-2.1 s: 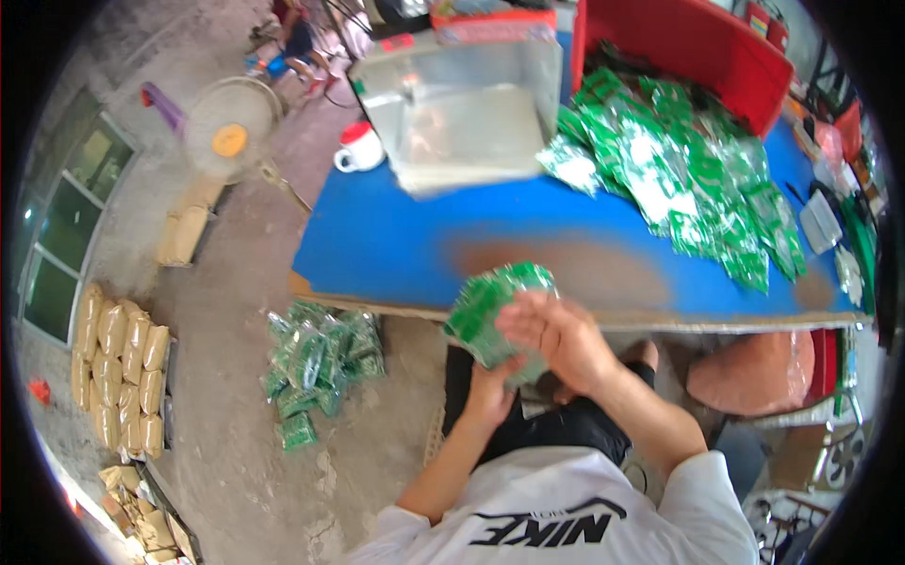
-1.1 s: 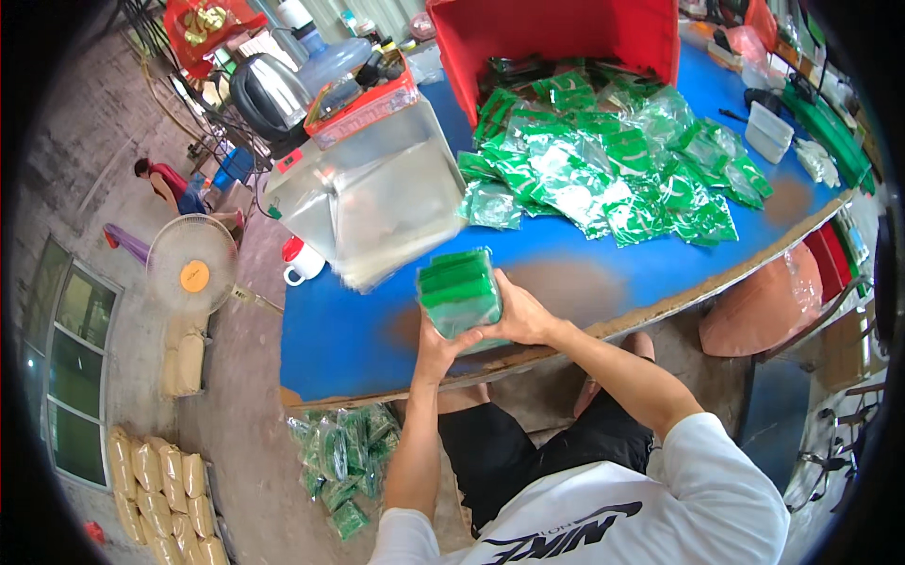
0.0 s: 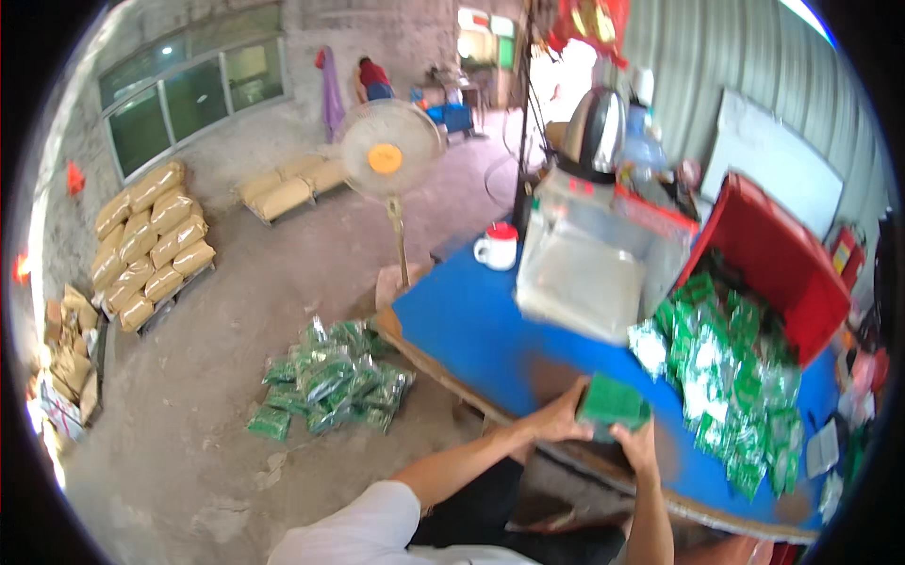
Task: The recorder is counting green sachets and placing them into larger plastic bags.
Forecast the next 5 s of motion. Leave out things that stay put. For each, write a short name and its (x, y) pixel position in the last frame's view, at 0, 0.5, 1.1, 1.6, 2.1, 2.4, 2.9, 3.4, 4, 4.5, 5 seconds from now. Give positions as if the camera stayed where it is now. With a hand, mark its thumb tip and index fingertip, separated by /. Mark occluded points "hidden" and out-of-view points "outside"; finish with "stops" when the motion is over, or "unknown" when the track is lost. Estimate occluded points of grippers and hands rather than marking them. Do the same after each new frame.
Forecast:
stack of green sachets: (614, 405) (619, 435) (612, 431) (652, 457) (654, 453) (649, 456) (647, 440) (612, 450) (634, 462) (594, 459) (599, 436)
clear plastic bag: hidden hidden hidden (582, 296) (576, 293) (581, 297) (585, 298) (580, 374) (607, 412) (579, 413) (597, 432)
left hand: (592, 434)/(598, 382) (602, 457)/(623, 405) (591, 396)/(599, 392) (572, 312)/(560, 304) (573, 304)/(560, 299) (577, 304)/(564, 305) (582, 285)/(563, 288) (607, 381)/(581, 386) (677, 437)/(657, 437) (654, 408)/(636, 411) (670, 375)/(668, 358)
right hand: (607, 431)/(628, 400) (609, 460)/(630, 412) (594, 445)/(630, 412) (682, 457)/(662, 440) (684, 452)/(661, 436) (679, 455)/(659, 442) (676, 441)/(658, 430) (628, 433)/(615, 431) (645, 431)/(640, 426) (596, 426)/(615, 395) (606, 424)/(613, 398)

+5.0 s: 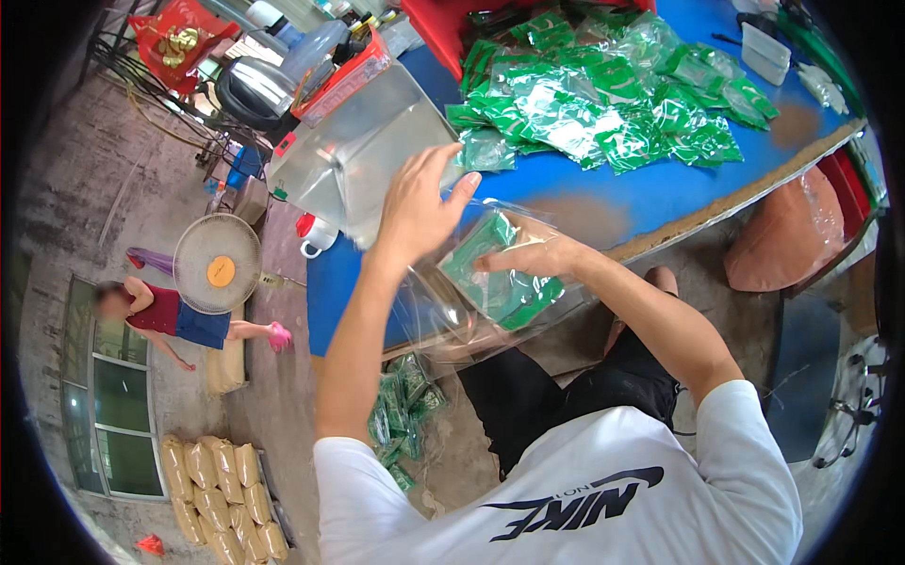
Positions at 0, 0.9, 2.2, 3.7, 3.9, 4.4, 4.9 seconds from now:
stack of green sachets: (499, 273) (489, 311) (419, 280) (448, 254) (457, 246) (435, 233) (377, 230)
clear plastic bag: (474, 282) (520, 273) (515, 266) (471, 283) (496, 282) (495, 288) (431, 302)
handful of loose green sachets: hidden hidden hidden hidden hidden (527, 107) (485, 93)
left hand: (475, 171)/(459, 160) (574, 199)/(568, 196) (430, 275)/(455, 267) (418, 285)/(415, 278) (431, 269)/(413, 247) (501, 280)/(483, 248) (434, 307)/(421, 276)
right hand: (481, 265)/(481, 228) (486, 304)/(477, 258) (530, 208)/(493, 239) (499, 249)/(495, 258) (510, 288)/(501, 279) (511, 135)/(513, 98) (502, 106)/(504, 96)

